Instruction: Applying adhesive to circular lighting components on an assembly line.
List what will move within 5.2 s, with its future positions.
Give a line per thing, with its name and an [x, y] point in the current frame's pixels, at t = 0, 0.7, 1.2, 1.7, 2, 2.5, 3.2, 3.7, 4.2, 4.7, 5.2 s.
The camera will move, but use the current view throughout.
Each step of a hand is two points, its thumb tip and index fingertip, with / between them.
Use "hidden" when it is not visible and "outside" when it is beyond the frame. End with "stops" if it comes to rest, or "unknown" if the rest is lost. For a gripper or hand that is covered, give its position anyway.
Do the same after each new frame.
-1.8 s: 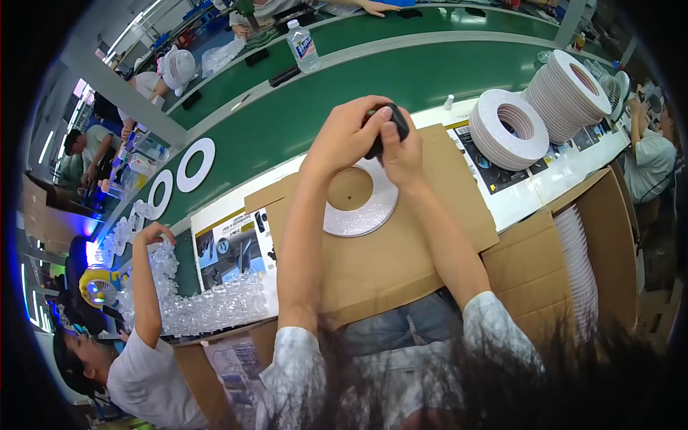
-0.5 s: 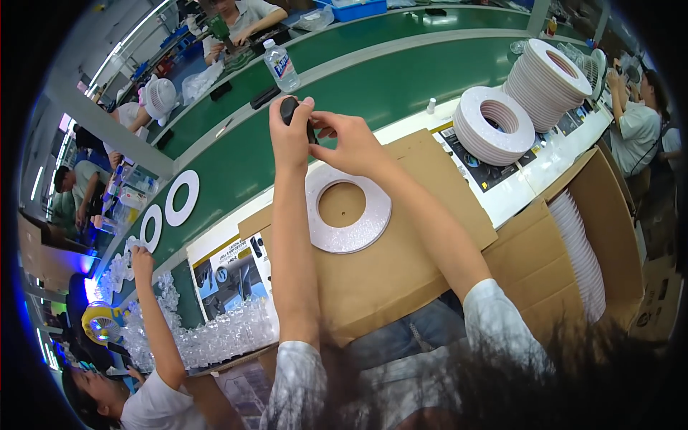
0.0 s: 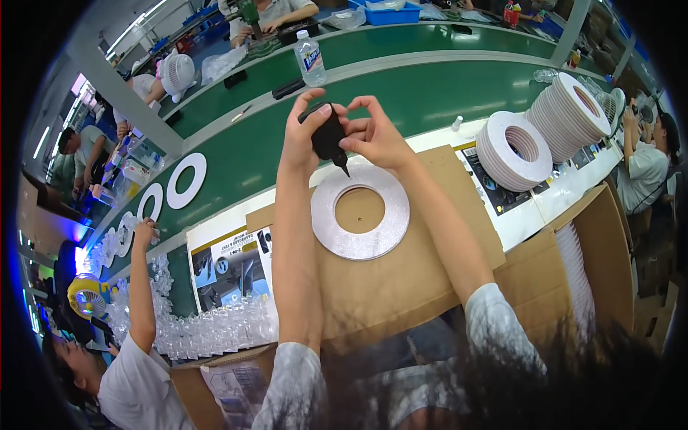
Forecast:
black glue bottle: [326, 133] [324, 126] [336, 127] [338, 128] [338, 129] [340, 134] [342, 136] [321, 150] [321, 150] [321, 148] [317, 141]
left hand: [326, 106]/[326, 97] [335, 108]/[322, 95] [340, 123]/[337, 113] [343, 123]/[340, 112] [344, 124]/[339, 114] [347, 127]/[343, 120] [350, 130]/[345, 120] [329, 147]/[327, 129] [329, 149]/[327, 131] [330, 148]/[327, 127] [325, 140]/[322, 127]
right hand: [339, 143]/[349, 106] [332, 154]/[318, 102] [334, 144]/[332, 117] [336, 143]/[336, 121] [337, 144]/[336, 123] [338, 149]/[334, 125] [342, 150]/[336, 129] [322, 162]/[313, 140] [322, 163]/[314, 144] [322, 160]/[314, 140] [317, 154]/[316, 137]

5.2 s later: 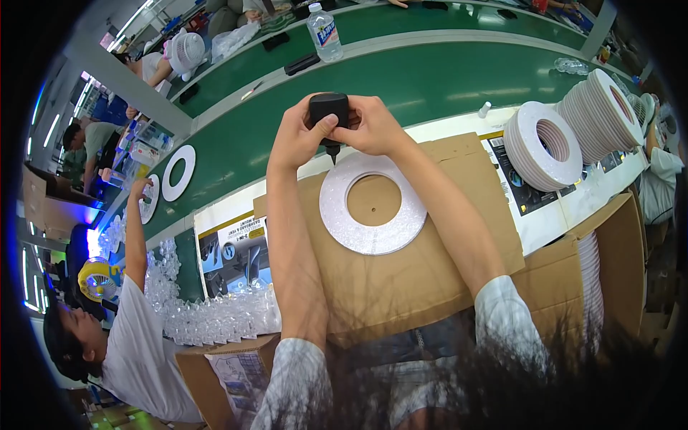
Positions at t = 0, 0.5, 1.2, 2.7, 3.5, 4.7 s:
black glue bottle: [329, 118] [329, 119] [315, 149] [323, 159] [342, 159] [344, 167]
left hand: [338, 118]/[335, 102] [337, 119]/[334, 104] [320, 104]/[327, 117] [320, 161]/[324, 134] [344, 161]/[344, 136] [346, 168]/[347, 145]
right hand: [329, 133]/[328, 113] [328, 133]/[328, 114] [308, 168]/[313, 143] [316, 176]/[314, 150] [336, 171]/[333, 150] [339, 179]/[338, 161]

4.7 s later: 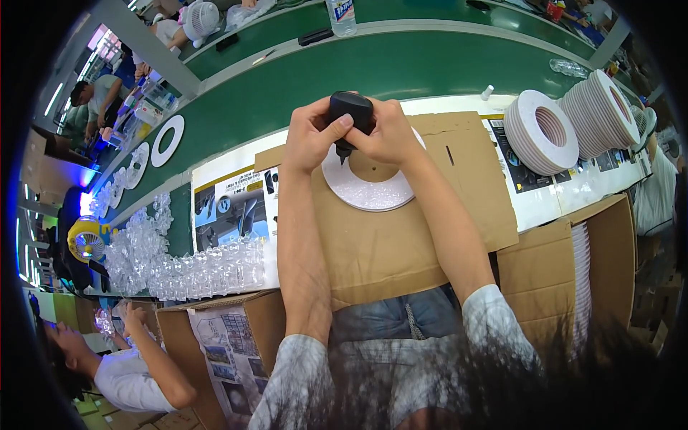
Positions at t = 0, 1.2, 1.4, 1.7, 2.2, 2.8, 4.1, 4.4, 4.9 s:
black glue bottle: [349, 118] [337, 123] [346, 132] [348, 145] [346, 148] [358, 131] [363, 135] [363, 139] [359, 146]
left hand: [352, 118]/[354, 100] [339, 125]/[343, 106] [347, 130]/[352, 106] [350, 142]/[354, 130] [349, 146]/[353, 133] [361, 131]/[364, 117] [365, 133]/[368, 125] [365, 134]/[367, 128] [359, 144]/[363, 128]
right hand: [344, 128]/[344, 112] [330, 134]/[332, 123] [341, 139]/[338, 125] [343, 153]/[338, 136] [342, 158]/[337, 144] [354, 142]/[348, 125] [361, 144]/[358, 129] [360, 145]/[357, 132] [357, 156]/[348, 140]

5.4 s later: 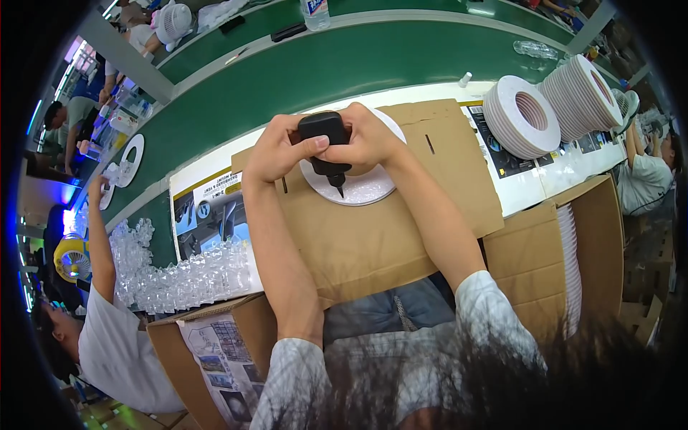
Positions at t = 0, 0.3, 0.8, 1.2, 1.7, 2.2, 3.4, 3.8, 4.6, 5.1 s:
black glue bottle: [326, 143] [334, 133] [412, 89] [419, 92] [429, 100] [409, 87] [376, 114] [355, 122] [338, 128] [327, 132]
white flat ring: [353, 157] [353, 157] [357, 155] [290, 100] [155, 130] [132, 148] stops
white flat ring: hidden hidden hidden [353, 156] [353, 156] [353, 156] [350, 164] [339, 169] stops
left hand: [322, 144]/[327, 132] [322, 131]/[330, 120] [349, 139]/[333, 118] [276, 96]/[258, 88] [148, 155]/[138, 167] [166, 106]/[160, 113] [330, 128]/[320, 128] [330, 126]/[325, 130] [322, 123]/[319, 125] [315, 132]/[315, 125]
right hand: [324, 154]/[315, 142] [323, 148]/[313, 128] [426, 75]/[399, 68] [430, 79]/[408, 74] [444, 85]/[420, 77] [436, 83]/[422, 54] [414, 68]/[384, 95] [383, 80]/[359, 108] [355, 85]/[337, 110] [344, 95]/[330, 119]

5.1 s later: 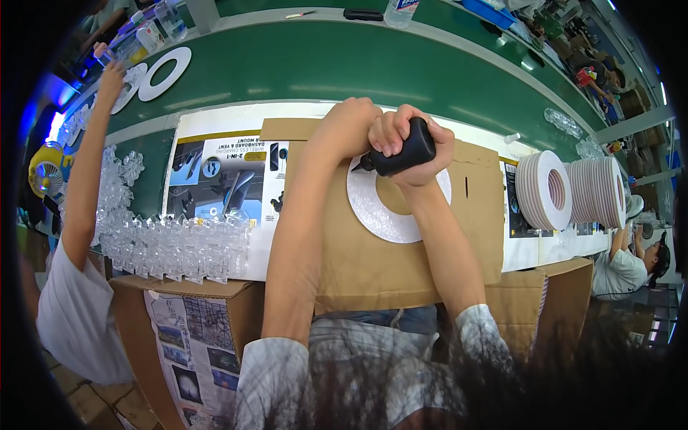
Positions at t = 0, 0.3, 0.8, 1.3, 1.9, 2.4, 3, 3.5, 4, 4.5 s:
black glue bottle: [402, 149] [401, 149] [406, 164] [400, 167] [426, 164] [424, 177] [433, 171] [433, 185] [455, 189] [448, 191]
left hand: [369, 135]/[371, 128] [369, 134]/[371, 128] [371, 130]/[368, 127] [367, 131]/[370, 129] [374, 138]/[375, 128] [382, 140]/[377, 126] stops
right hand: [435, 122]/[409, 137] [435, 123]/[407, 138] [435, 126]/[409, 152] [425, 132]/[401, 155] [457, 129]/[433, 147] [456, 152]/[428, 165] [469, 140]/[442, 157] [459, 152]/[435, 172] [485, 155]/[460, 176] [474, 161]/[450, 181]

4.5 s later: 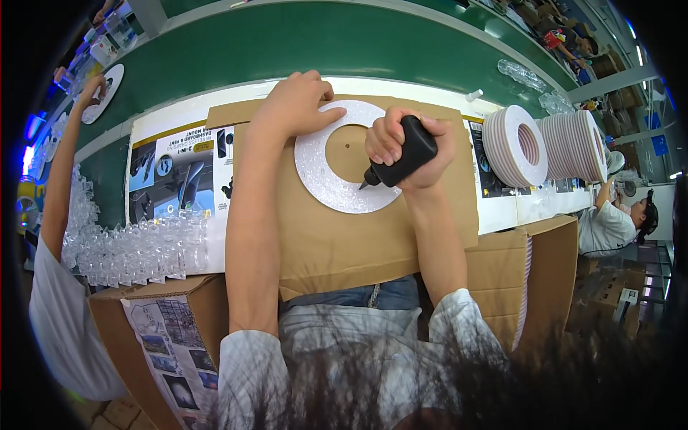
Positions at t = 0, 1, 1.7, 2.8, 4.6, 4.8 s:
black glue bottle: [403, 153] [427, 153] [438, 148] [446, 175] [413, 193] [404, 194]
right hand: [428, 117]/[404, 141] [454, 123]/[431, 139] [468, 124]/[444, 134] [480, 153]/[455, 164] [454, 173]/[422, 187] [453, 168]/[420, 183]

